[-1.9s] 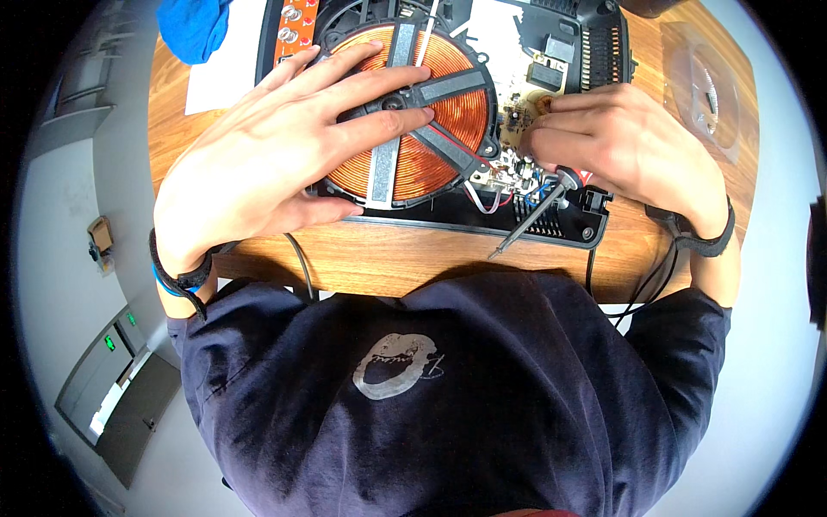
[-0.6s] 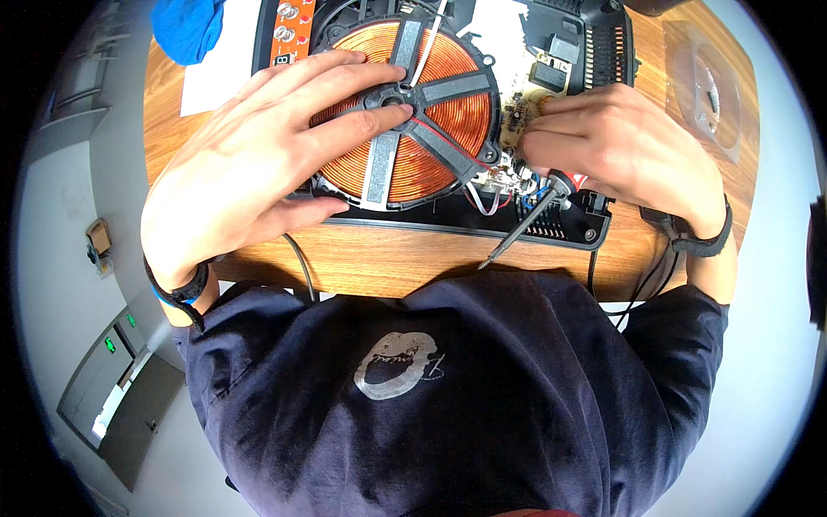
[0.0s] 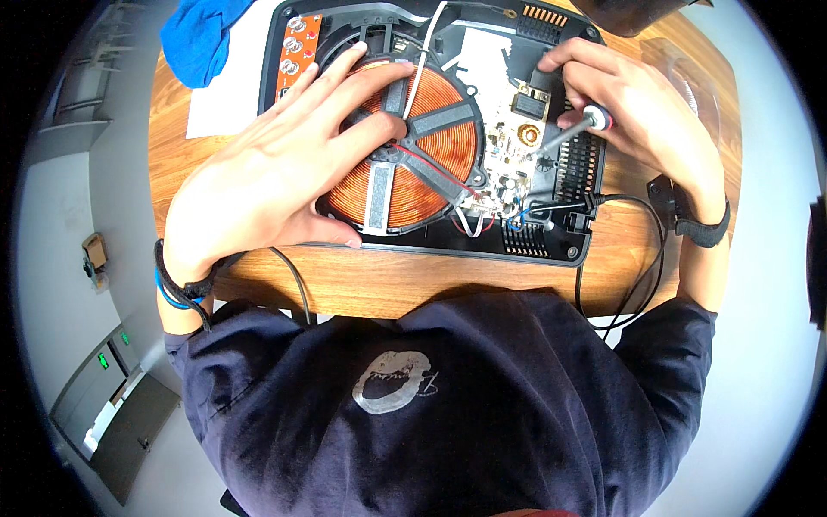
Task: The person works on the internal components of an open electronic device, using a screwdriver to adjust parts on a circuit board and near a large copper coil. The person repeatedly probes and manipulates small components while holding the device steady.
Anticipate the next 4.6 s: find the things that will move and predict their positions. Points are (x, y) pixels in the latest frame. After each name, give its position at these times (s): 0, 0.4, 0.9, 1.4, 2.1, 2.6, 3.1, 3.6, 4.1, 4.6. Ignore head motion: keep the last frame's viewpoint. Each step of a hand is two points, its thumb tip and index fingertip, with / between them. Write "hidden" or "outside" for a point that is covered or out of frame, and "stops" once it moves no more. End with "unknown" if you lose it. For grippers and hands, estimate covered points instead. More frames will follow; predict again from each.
red-handled screwdriver: (593, 118) (575, 94) (575, 96) (576, 99) (583, 97) (577, 98) (568, 95) (576, 97) (578, 102) (585, 101)
left hand: (334, 229)/(384, 133) (335, 221)/(379, 124) (332, 218)/(369, 130) (333, 220)/(365, 137) (327, 224)/(354, 142) (326, 221)/(354, 139) (332, 208)/(353, 143) (333, 218)/(364, 143) (332, 224)/(360, 145) (384, 252)/(360, 141)
right hand: (585, 110)/(575, 89) (566, 94)/(557, 70) (568, 94)/(574, 86) (570, 97)/(572, 88) (570, 93)/(573, 88) (569, 93)/(567, 87) (569, 86)/(572, 83) (573, 88)/(573, 83) (576, 94)/(579, 91) (580, 94)/(584, 94)

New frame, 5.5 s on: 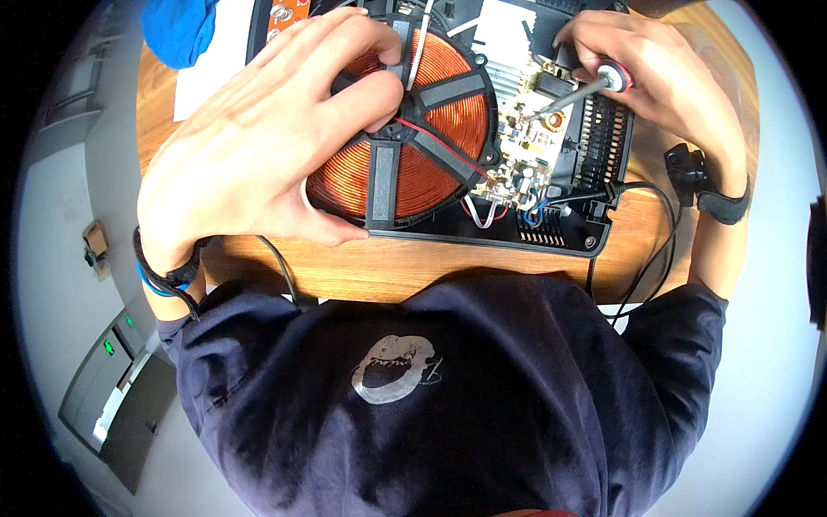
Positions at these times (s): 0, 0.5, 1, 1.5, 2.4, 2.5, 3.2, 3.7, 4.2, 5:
red-handled screwdriver: (610, 79) (602, 74) (592, 76) (604, 82) (605, 73) (605, 73) (597, 75) (639, 117) (606, 185) (604, 189)
left hand: (329, 207)/(352, 114) (330, 194)/(364, 105) (373, 193)/(363, 96) (373, 211)/(360, 102) (380, 212)/(357, 100) (375, 210)/(354, 100) (384, 208)/(350, 103) (364, 190)/(362, 97) (363, 167)/(390, 88) (397, 171)/(423, 69)
right hand: (607, 74)/(609, 68) (581, 70)/(603, 53) (587, 74)/(588, 68) (596, 78)/(597, 70) (592, 73)/(595, 65) (593, 74)/(593, 66) (592, 72)/(587, 62) (610, 122)/(634, 94) (608, 214)/(609, 165) (627, 206)/(607, 173)

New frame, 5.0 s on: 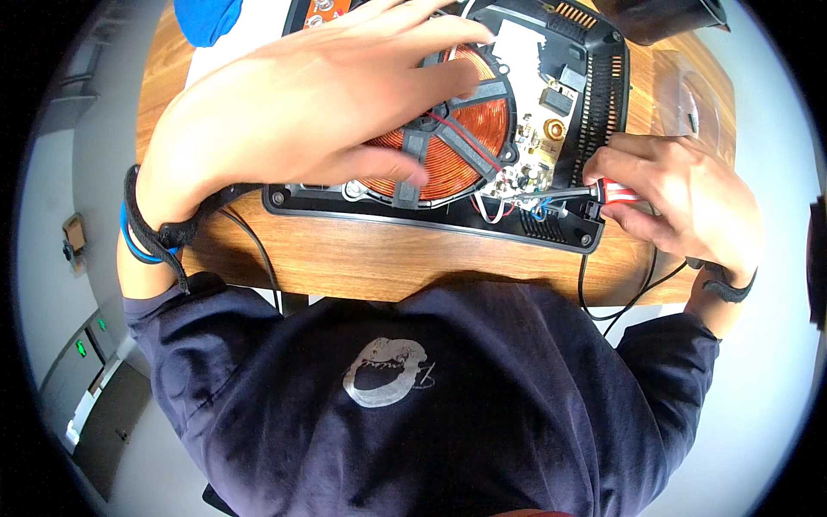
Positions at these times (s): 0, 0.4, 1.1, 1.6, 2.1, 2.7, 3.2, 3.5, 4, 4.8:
red-handled screwdriver: (601, 191) (645, 187) (681, 164) (682, 164) (681, 164) (682, 165) (692, 181) (659, 207) (575, 208) (544, 205)
circuit board with heatsink: (534, 123) (539, 129) (534, 128) (533, 138) (525, 139) (530, 133) (538, 122) stops
left hand: (424, 159)/(455, 70) (520, 96)/(545, 102) (551, 107)/(597, 111) (575, 82)/(576, 86) (541, 106)/(541, 99) (552, 98)/(548, 96) (478, 96)/(520, 58) (330, 144)/(404, 57) (309, 171)/(393, 82) (282, 177)/(369, 93)
right hand: (622, 206)/(604, 177) (657, 203)/(648, 175) (670, 170)/(677, 158) (671, 173)/(677, 156) (670, 171)/(675, 153) (671, 173)/(676, 155) (675, 203)/(671, 134) (649, 230)/(636, 170) (597, 229)/(552, 176) (610, 215)/(560, 169)

